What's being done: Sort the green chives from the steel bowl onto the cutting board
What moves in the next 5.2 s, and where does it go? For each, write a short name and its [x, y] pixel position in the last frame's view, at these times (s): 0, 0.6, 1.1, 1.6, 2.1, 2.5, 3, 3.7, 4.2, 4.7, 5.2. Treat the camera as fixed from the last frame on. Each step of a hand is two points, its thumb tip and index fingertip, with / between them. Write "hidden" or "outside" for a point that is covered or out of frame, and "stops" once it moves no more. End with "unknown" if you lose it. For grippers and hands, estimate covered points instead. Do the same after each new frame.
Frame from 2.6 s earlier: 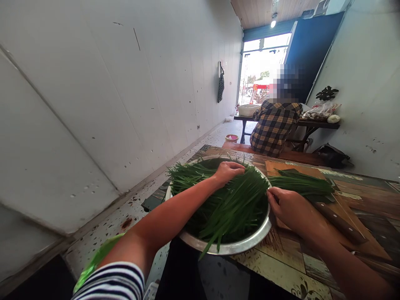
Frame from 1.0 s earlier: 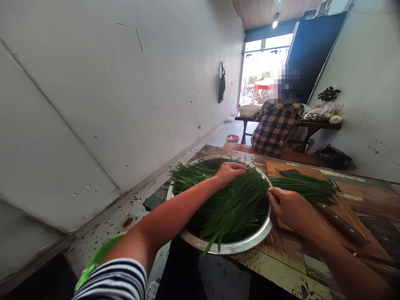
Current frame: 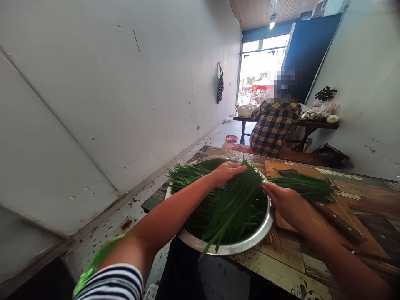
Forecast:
skewered bunch of green chives: [238, 199] [242, 201] [274, 165] [287, 173] [298, 180] stops
thin bamboo skewer: hidden hidden hidden hidden hidden hidden [304, 213] [259, 181] [255, 185] stops
left hand: [248, 167]/[250, 172] [254, 170]/[255, 174] [246, 191]/[242, 192] [248, 194]/[242, 196] [245, 194]/[242, 195] [244, 194]/[243, 193] [244, 172]/[242, 176] [246, 188]/[244, 187] [242, 175]/[243, 177] [241, 173]/[241, 174] [242, 173]/[240, 172]
right hand: [265, 188]/[260, 186] [264, 187]/[256, 187] [313, 159]/[308, 159] unknown

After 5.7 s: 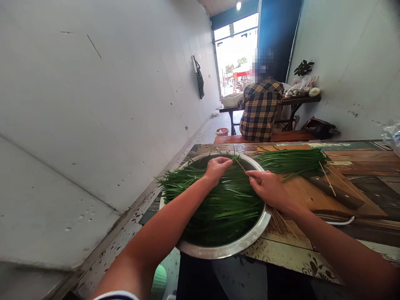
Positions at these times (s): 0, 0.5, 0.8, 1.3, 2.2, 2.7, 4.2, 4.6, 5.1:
left hand: [234, 161]/[231, 162] [234, 161]/[233, 160] [234, 162]/[233, 160] [245, 170]/[246, 171] [234, 165]/[236, 163] [232, 161]/[234, 160] [234, 170]/[233, 174] [230, 161]/[233, 160] [232, 159]/[233, 158]

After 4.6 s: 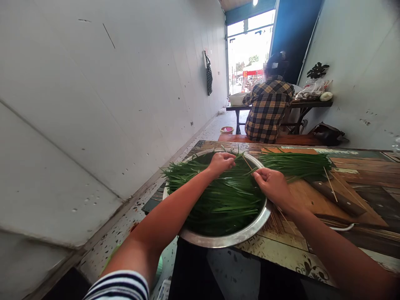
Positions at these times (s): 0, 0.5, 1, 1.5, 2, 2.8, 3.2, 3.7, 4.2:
left hand: [233, 159]/[236, 158] [236, 157]/[236, 156] [234, 157]/[235, 156] [234, 158]/[236, 156] [234, 159]/[237, 155] [242, 166]/[245, 166] [238, 178]/[240, 178] [237, 162]/[240, 166] [236, 158]/[238, 159]

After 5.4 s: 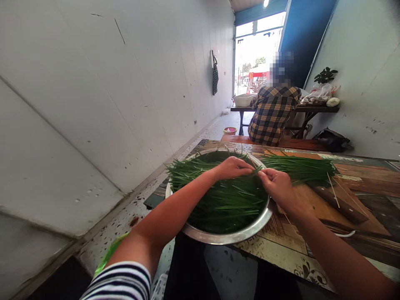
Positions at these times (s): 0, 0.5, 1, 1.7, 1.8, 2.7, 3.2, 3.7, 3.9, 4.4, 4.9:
left hand: [251, 172]/[254, 170] [240, 175]/[242, 173] [240, 163]/[241, 163] [240, 160]/[240, 158] [240, 160]/[240, 158] [236, 174]/[237, 173] [237, 162]/[240, 160] [238, 156]/[239, 156] [238, 157]/[240, 155] [240, 159]/[241, 156] [240, 160]/[243, 157]

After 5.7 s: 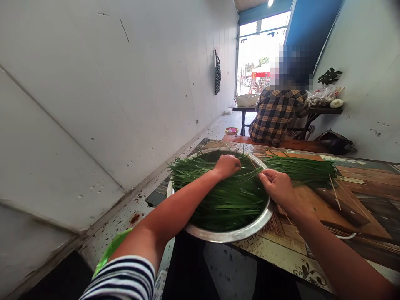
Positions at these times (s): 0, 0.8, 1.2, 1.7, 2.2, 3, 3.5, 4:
single green chive: hidden hidden hidden hidden hidden [235, 166] [236, 167] [219, 134]
left hand: [239, 168]/[240, 168] [237, 163]/[238, 162] [238, 161]/[238, 161] [237, 159]/[238, 160] [236, 159]/[241, 156] [240, 156]/[242, 157] [239, 156]/[240, 160] [222, 131]/[225, 131]

